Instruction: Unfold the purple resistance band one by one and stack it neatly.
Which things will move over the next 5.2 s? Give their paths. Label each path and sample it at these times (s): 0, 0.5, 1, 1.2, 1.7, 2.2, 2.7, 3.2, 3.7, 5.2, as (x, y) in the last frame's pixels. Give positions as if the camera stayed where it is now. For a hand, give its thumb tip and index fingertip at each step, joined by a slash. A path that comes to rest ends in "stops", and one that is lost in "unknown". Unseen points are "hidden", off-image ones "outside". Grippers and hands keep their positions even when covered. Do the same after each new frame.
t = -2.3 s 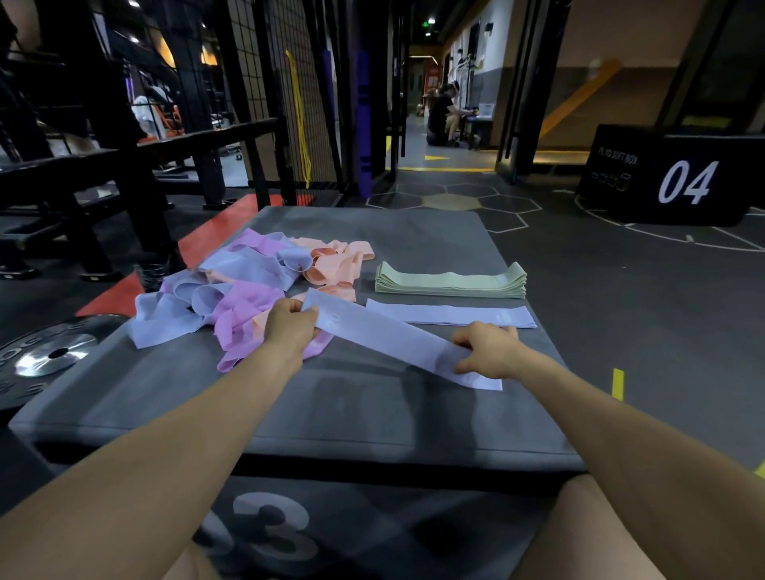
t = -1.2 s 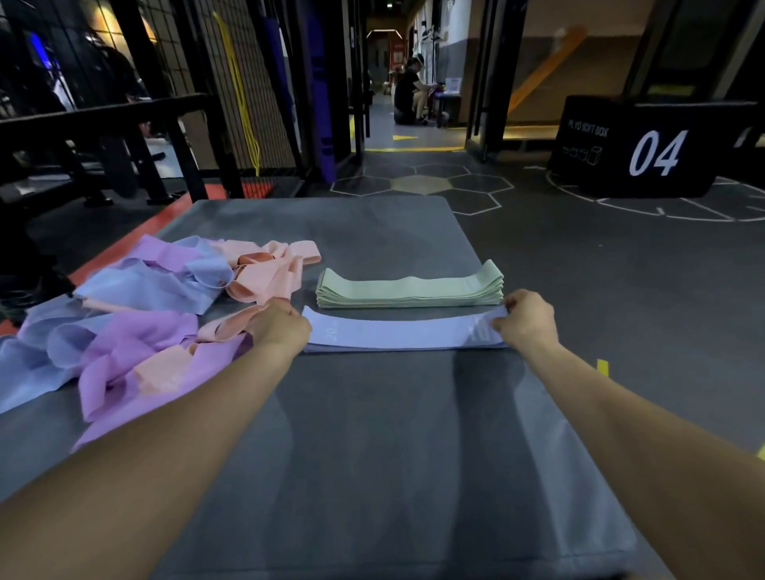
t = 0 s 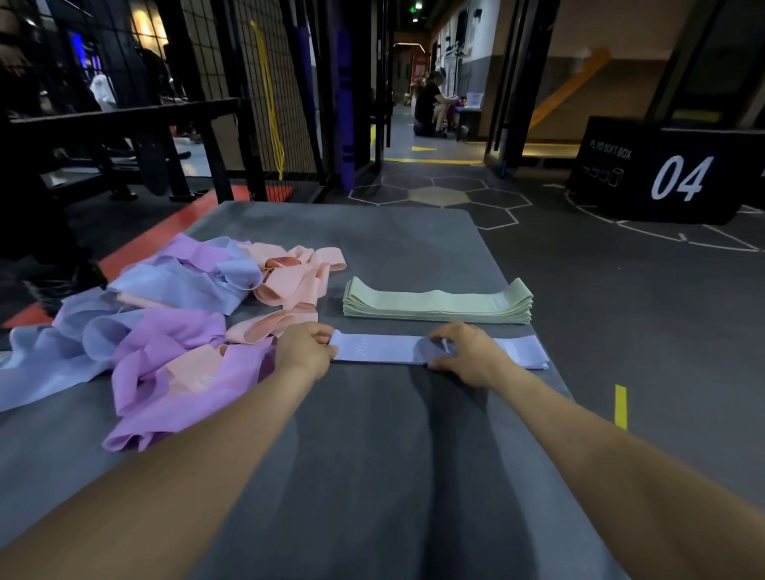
lavender-blue resistance band: (182, 285) (182, 285) (182, 285) (168, 286) (178, 262) (235, 244) (294, 359) (318, 371) (368, 375) (355, 430)
left hand: (331, 349)/(329, 331) (289, 319)/(289, 300) (150, 299)/(149, 276) (140, 304)/(138, 282) (141, 287)/(141, 261) (230, 257)/(222, 210) (296, 266)/(296, 264) (298, 265)/(296, 264) (332, 265)/(329, 254) (268, 412)/(267, 374)
right hand: (429, 358)/(431, 337) (365, 328)/(367, 307) (212, 288)/(223, 275) (203, 290)/(200, 284) (226, 233)/(222, 242) (263, 221)/(259, 224) (323, 226)/(303, 218) (319, 306)/(337, 289) (374, 304)/(375, 306) (402, 401)/(403, 377)

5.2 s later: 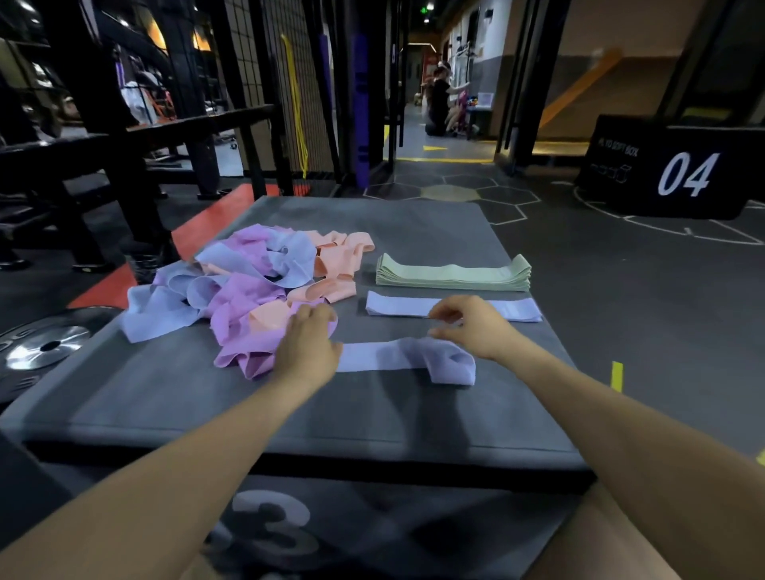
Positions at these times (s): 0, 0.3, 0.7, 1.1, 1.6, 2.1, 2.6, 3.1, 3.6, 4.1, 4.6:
lavender-blue resistance band: (394, 355) (386, 358) (434, 352) (433, 350) (427, 353) (428, 348) (437, 353) (439, 351) (425, 360) (395, 360) (421, 346)
left hand: (331, 341)/(328, 316) (420, 362)/(438, 335) (416, 344)/(418, 345) (417, 342)/(417, 348) (414, 359)/(418, 348) (406, 360)/(405, 350) (411, 370)/(412, 358) (413, 370)/(414, 359) (395, 355)/(405, 352) (317, 354)/(307, 330) (320, 318)/(318, 315)
right hand: (429, 331)/(429, 317) (478, 368)/(472, 360) (461, 363)/(462, 358) (460, 348)/(471, 333) (481, 337)/(473, 327) (479, 339)/(480, 338) (482, 352)/(486, 356) (485, 334)/(499, 338) (486, 359)/(478, 347) (499, 360)/(504, 355) (509, 334)/(509, 338)

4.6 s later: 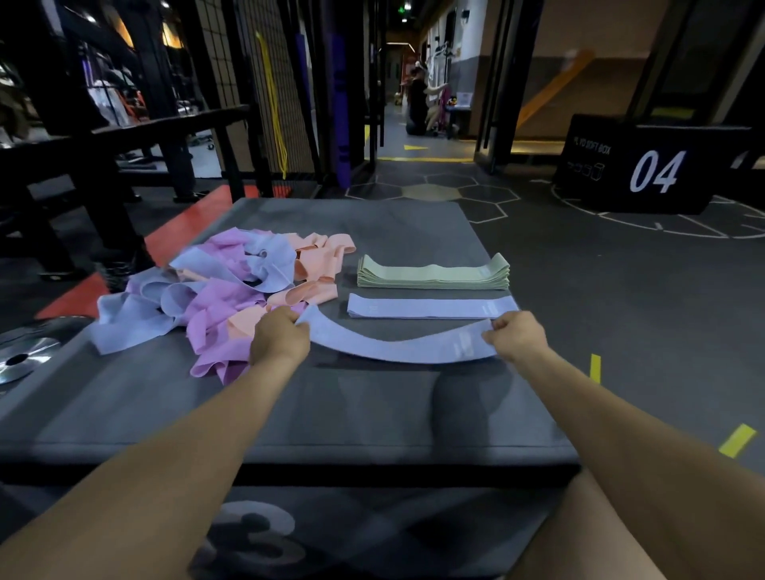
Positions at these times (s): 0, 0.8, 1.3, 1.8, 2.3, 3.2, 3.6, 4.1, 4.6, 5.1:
lavender-blue resistance band: (400, 349) (450, 276) (444, 278) (435, 275) (433, 313) stops
lavender-blue resistance band: (270, 261) (270, 261) (270, 261) (270, 261) (270, 261) (262, 255) (283, 235) (331, 255) (363, 275) (370, 289)
left hand: (300, 322)/(298, 320) (347, 295)/(349, 298) (347, 304)/(346, 291) (344, 307)/(348, 293) (315, 280)/(317, 267) (222, 277)/(227, 260) (264, 233)/(259, 209) (346, 197)/(338, 182) (348, 186)/(345, 173) (297, 259)/(289, 248)
right hand: (488, 333)/(489, 337) (510, 300)/(514, 296) (508, 295)/(513, 285) (433, 317)/(433, 293) (380, 285)/(380, 272) (282, 245)/(273, 243) (287, 203)/(289, 205) (351, 174)/(348, 169) (358, 267)/(367, 253) (396, 280)/(402, 287)

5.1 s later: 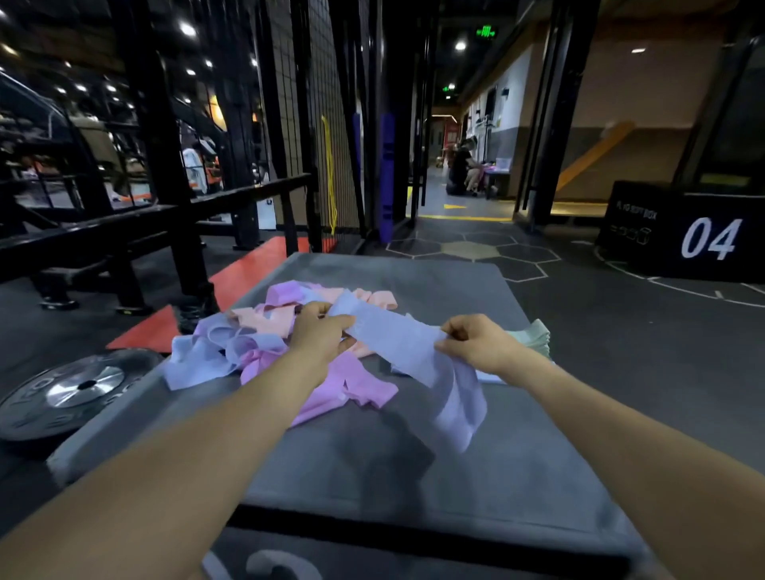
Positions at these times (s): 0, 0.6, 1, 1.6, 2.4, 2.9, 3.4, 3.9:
lavender-blue resistance band: (412, 349) (389, 421) (397, 421) (391, 420) (399, 422) (400, 419) (408, 421) (408, 421)
left hand: (349, 318)/(343, 308) (323, 400)/(335, 380) (384, 428)/(388, 418) stops
right hand: (438, 344)/(444, 350) (439, 384)/(433, 380) (457, 434)/(447, 422) (454, 412)/(450, 418) (473, 424)/(465, 421) (485, 412)/(480, 406) (495, 421)/(488, 417) (495, 427)/(483, 416)

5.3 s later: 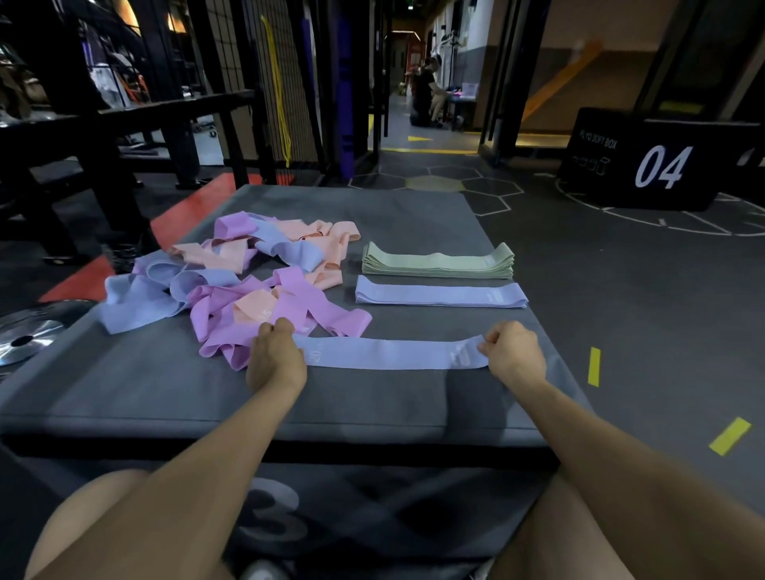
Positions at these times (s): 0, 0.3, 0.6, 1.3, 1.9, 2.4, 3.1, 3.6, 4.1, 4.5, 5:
lavender-blue resistance band: (385, 353) (390, 354) (393, 351) (442, 281) (440, 290) (455, 288) (444, 285) (443, 286) (438, 289) (454, 293) (445, 288)
left hand: (293, 347)/(286, 334) (286, 343)/(283, 335) (292, 321)/(290, 316) (356, 270)/(353, 265) (362, 283)/(358, 274) (368, 315)/(364, 271) (358, 292)/(356, 275) (355, 292)/(357, 281) (432, 300)/(435, 274) (445, 307)/(449, 282) (427, 292)/(431, 273)
right hand: (489, 343)/(494, 352) (486, 343)/(492, 350) (489, 335)/(491, 339) (532, 276)/(524, 278) (524, 286)/(526, 286) (392, 312)/(393, 277) (375, 302)/(373, 282) (373, 300)/(369, 280) (466, 305)/(463, 277) (488, 308)/(487, 289) (460, 296)/(456, 271)

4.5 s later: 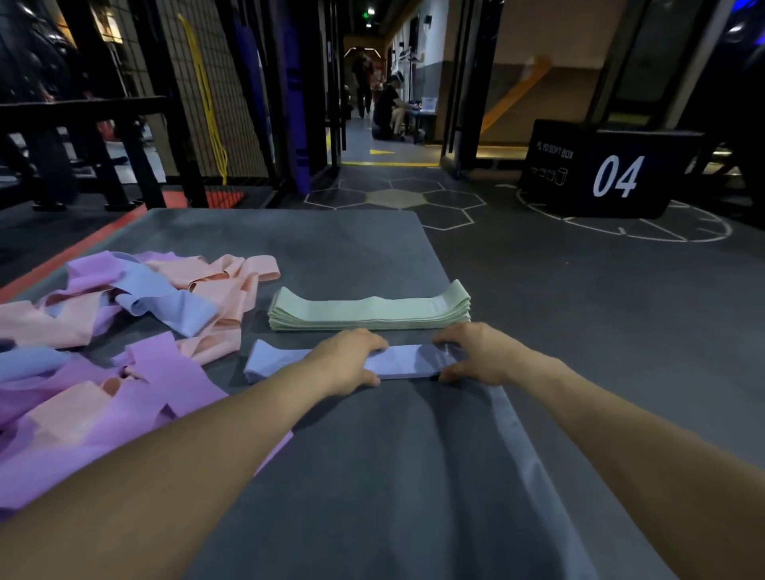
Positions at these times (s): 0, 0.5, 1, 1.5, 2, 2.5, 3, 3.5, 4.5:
lavender-blue resistance band: (388, 361) (370, 364) (362, 373) stops
lavender-blue resistance band: (167, 300) (167, 300) (167, 300) (147, 295) (101, 265) (74, 277) (240, 430) (369, 485) (354, 479)
left hand: (381, 376)/(387, 338) (350, 364)/(356, 333) (65, 373)/(83, 333) (79, 313)/(89, 281) (79, 297)/(73, 254) (73, 184)/(45, 173) (200, 293)/(191, 306) (260, 493)/(270, 471) (204, 471)/(204, 454)
right hand: (438, 376)/(437, 346) (396, 367)/(392, 327) (167, 356)/(172, 328) (174, 297)/(178, 280) (122, 232)/(114, 232) (124, 108)/(88, 99) (318, 270)/(288, 256) (478, 392)/(444, 385) (511, 432)/(501, 397)

